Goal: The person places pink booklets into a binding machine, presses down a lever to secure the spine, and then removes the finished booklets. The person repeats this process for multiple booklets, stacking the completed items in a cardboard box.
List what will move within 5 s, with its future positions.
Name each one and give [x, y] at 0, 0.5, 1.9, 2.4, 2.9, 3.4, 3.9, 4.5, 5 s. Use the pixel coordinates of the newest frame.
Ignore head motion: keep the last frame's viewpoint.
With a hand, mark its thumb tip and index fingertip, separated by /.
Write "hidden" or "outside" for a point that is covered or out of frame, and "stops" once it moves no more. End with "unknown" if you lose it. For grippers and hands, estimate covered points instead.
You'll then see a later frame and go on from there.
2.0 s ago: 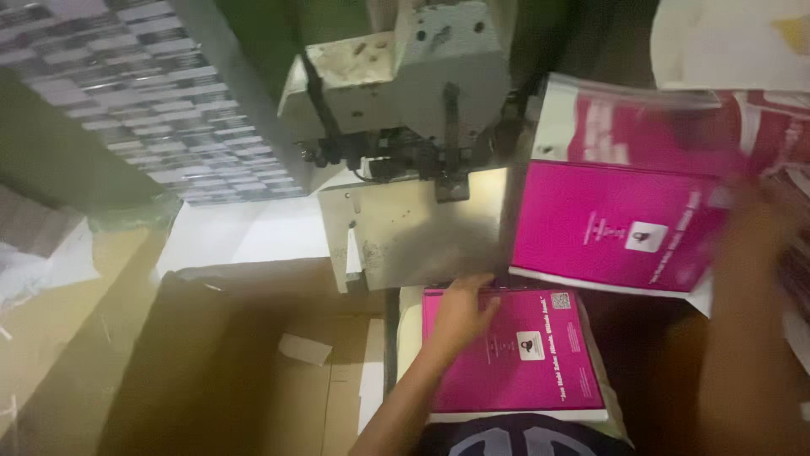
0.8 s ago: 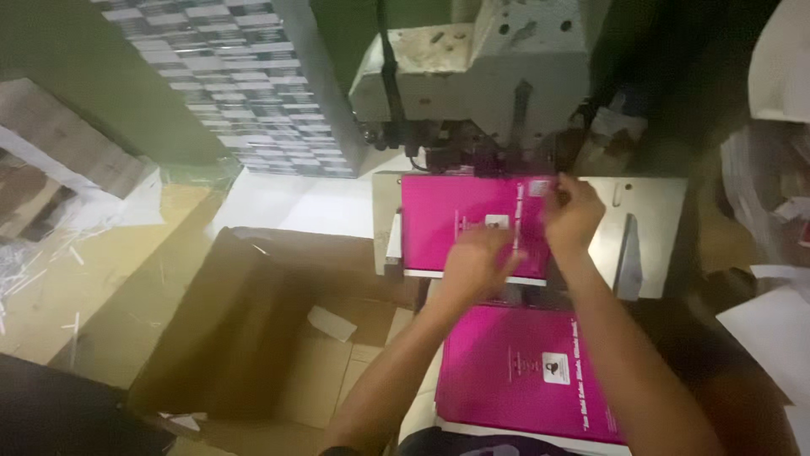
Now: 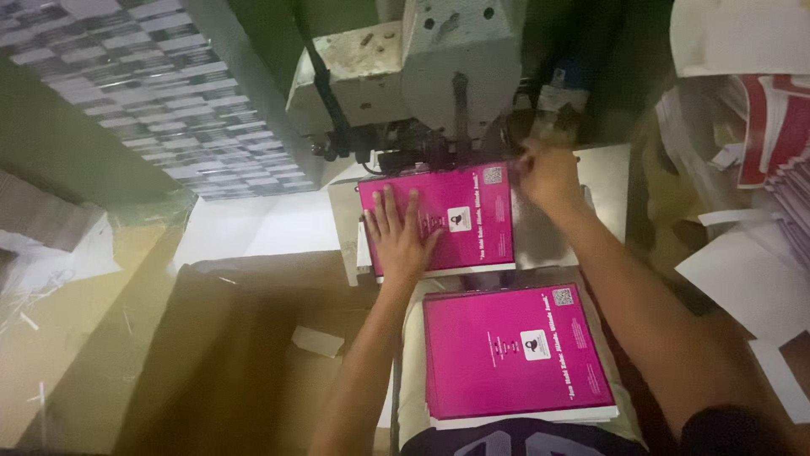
pink booklet: [438, 222] [440, 221] [438, 225] [438, 226] [439, 225] [444, 222] [444, 214] [443, 226] [436, 239]
right hand: [522, 166]/[518, 160] [508, 170]/[506, 164] [489, 178]/[493, 175] [489, 179]/[494, 174] [489, 179]/[492, 175] [510, 144]/[518, 152] [522, 102]/[527, 100] [523, 114]/[526, 99] [493, 181]/[496, 173]

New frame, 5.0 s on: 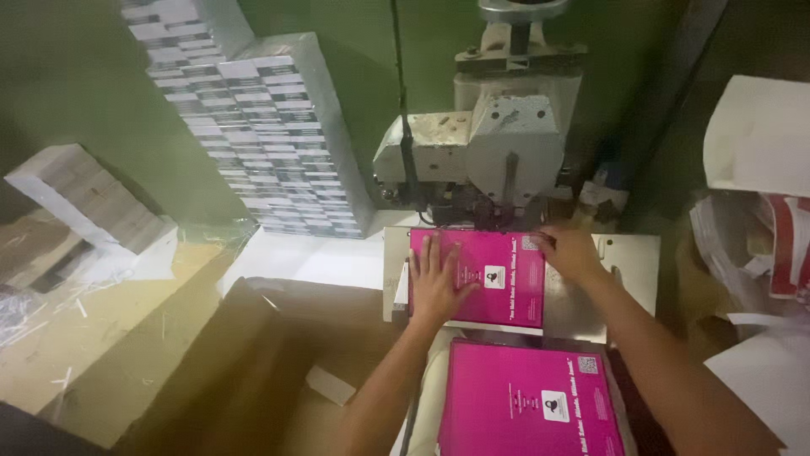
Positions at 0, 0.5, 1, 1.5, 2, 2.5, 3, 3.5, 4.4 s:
pink booklet: [476, 279] [473, 278] [495, 278] [538, 282] [539, 279] [362, 254] [320, 378] [342, 384] [342, 384]
pink booklet: [529, 403] [529, 403] [529, 403] [529, 403] [529, 403] [529, 403] [529, 403] [536, 414] [552, 336]
left hand: [483, 291]/[461, 249] [481, 293]/[459, 250] [496, 292]/[484, 250] [518, 285]/[505, 252] [494, 276]/[473, 243] [357, 321]/[347, 315] [362, 369]/[331, 385] [472, 376]/[475, 343] [552, 357]/[568, 345]
right hand: [533, 242]/[536, 237] [534, 241]/[537, 241] [540, 234]/[547, 240] [530, 243]/[533, 243] [536, 265]/[538, 244] [609, 333]/[613, 345] [588, 391]/[590, 355] [606, 379]/[606, 362] [571, 433]/[527, 400]

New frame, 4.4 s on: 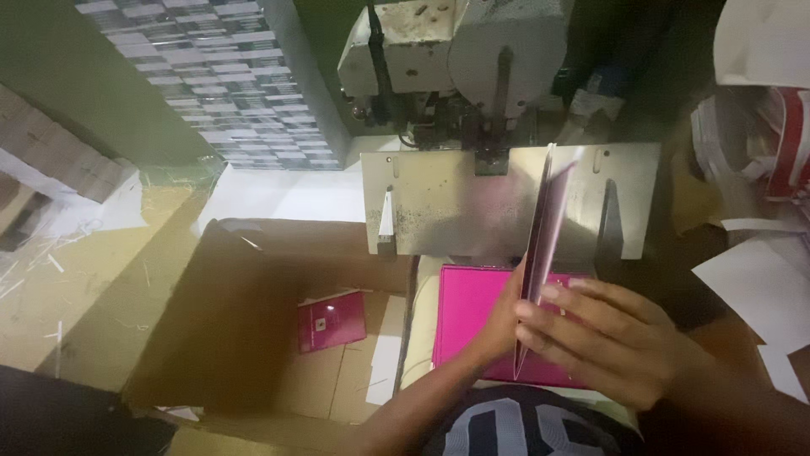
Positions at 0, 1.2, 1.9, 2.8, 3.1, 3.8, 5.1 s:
pink booklet: [542, 260] [567, 198] [461, 199] [461, 201] [461, 199] [529, 200] [330, 309]
left hand: [544, 283]/[560, 269] [493, 215]/[481, 200] [468, 210]/[446, 172] [465, 215]/[446, 176] [466, 218]/[445, 176] [519, 225]/[518, 184] [321, 314]/[316, 308]
right hand: [569, 366]/[523, 336] [650, 155]/[658, 158] [532, 159]/[538, 152] [521, 156]/[521, 151] [525, 165]/[519, 154] [519, 164]/[525, 170] [574, 310]/[586, 287]

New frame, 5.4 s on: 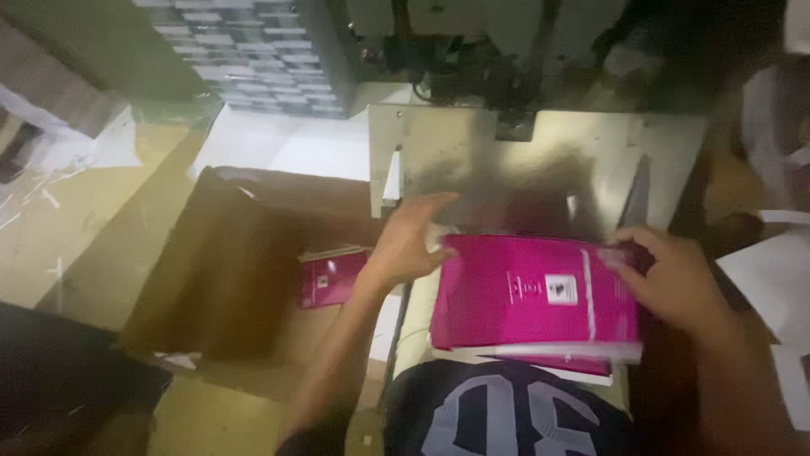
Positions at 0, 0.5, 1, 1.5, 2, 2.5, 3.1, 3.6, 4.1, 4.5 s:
pink booklet: [537, 294] [573, 232] [582, 243] [557, 258] [560, 260] [707, 160] [592, 170] [479, 168] [477, 169] [549, 172]
left hand: [448, 262]/[455, 206] [574, 279]/[584, 240] [551, 245]/[555, 261] [533, 261]/[524, 231] [528, 259]/[493, 217] [592, 175]/[594, 161] [544, 159]/[519, 143] [460, 153]/[409, 121] [450, 157]/[410, 121] [492, 168]/[475, 130]
right hand: [613, 273]/[609, 258] [596, 362]/[539, 331] [583, 370]/[555, 342] [561, 381]/[557, 353] [562, 391]/[553, 359] outside [698, 125]/[715, 129] [548, 128]/[554, 125] [553, 125]/[559, 123] [536, 133]/[549, 127]

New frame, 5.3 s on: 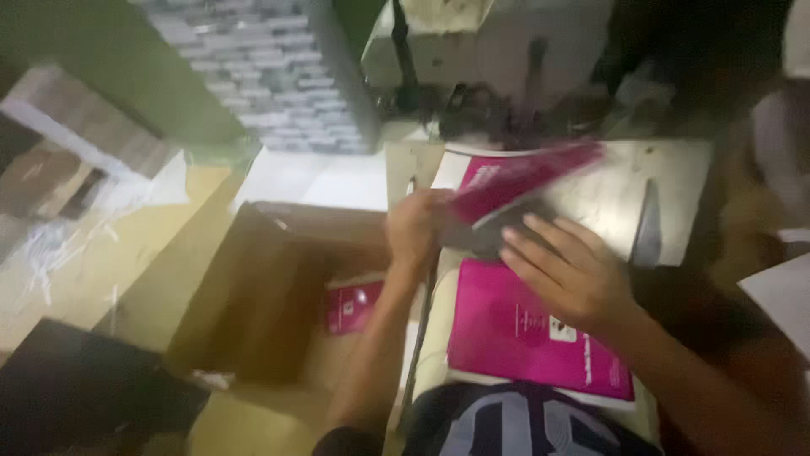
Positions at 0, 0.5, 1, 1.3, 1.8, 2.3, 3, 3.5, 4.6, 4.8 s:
pink booklet: [516, 186] [324, 275] [356, 308] stops
pink booklet: [539, 327] [539, 327] [539, 327] [544, 329] [585, 269] [602, 230] [629, 210] [493, 196] [561, 192] [566, 196]
left hand: [436, 209]/[441, 202] [328, 295]/[315, 312] [498, 304]/[490, 264] [480, 295]/[479, 278] [610, 287]/[618, 266] [567, 292]/[523, 233] [574, 185]/[542, 158] [478, 182]/[428, 159] [504, 183]/[494, 155] [509, 191]/[493, 160]
right hand: [540, 273]/[505, 253] [605, 313]/[618, 281] [605, 315]/[615, 291] [625, 306]/[625, 288] [594, 361]/[552, 344] [585, 360]/[625, 366] [745, 159]/[743, 155] [564, 153]/[573, 157] [541, 160]/[556, 165] [551, 170]/[559, 165]

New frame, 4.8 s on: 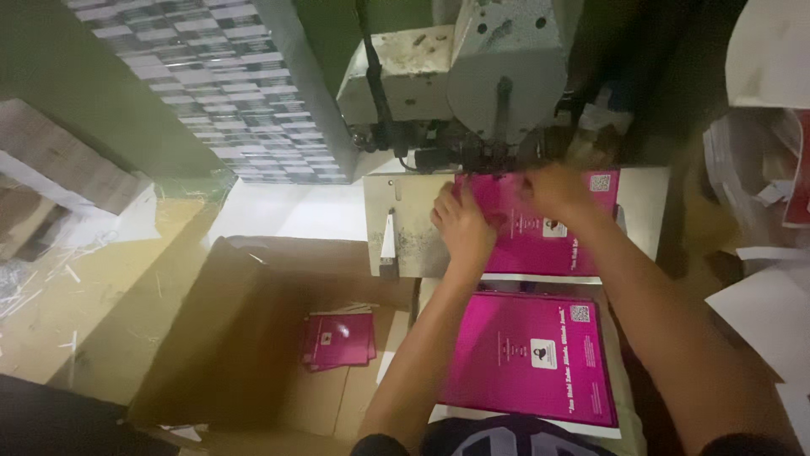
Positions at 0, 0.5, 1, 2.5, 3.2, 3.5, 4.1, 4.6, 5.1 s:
pink booklet: [537, 223] [459, 185] [313, 311] [333, 338] stops
pink booklet: [524, 356] [524, 356] [524, 356] [549, 280] [694, 201] [637, 238] [476, 224] [462, 224] [534, 224]
left hand: [483, 218]/[466, 190] [390, 249]/[389, 244] [327, 359]/[310, 355] [578, 310]/[584, 332] [553, 224]/[533, 196] [555, 201]/[556, 192] [468, 209]/[416, 192] [442, 213]/[398, 183] [487, 214]/[464, 185]
right hand: [521, 197]/[528, 191] [532, 309]/[513, 295] [585, 335]/[589, 307] [566, 416]/[525, 382] outside [746, 185]/[784, 196] [543, 185]/[551, 187] [521, 188]/[534, 181] [507, 185]/[522, 182]

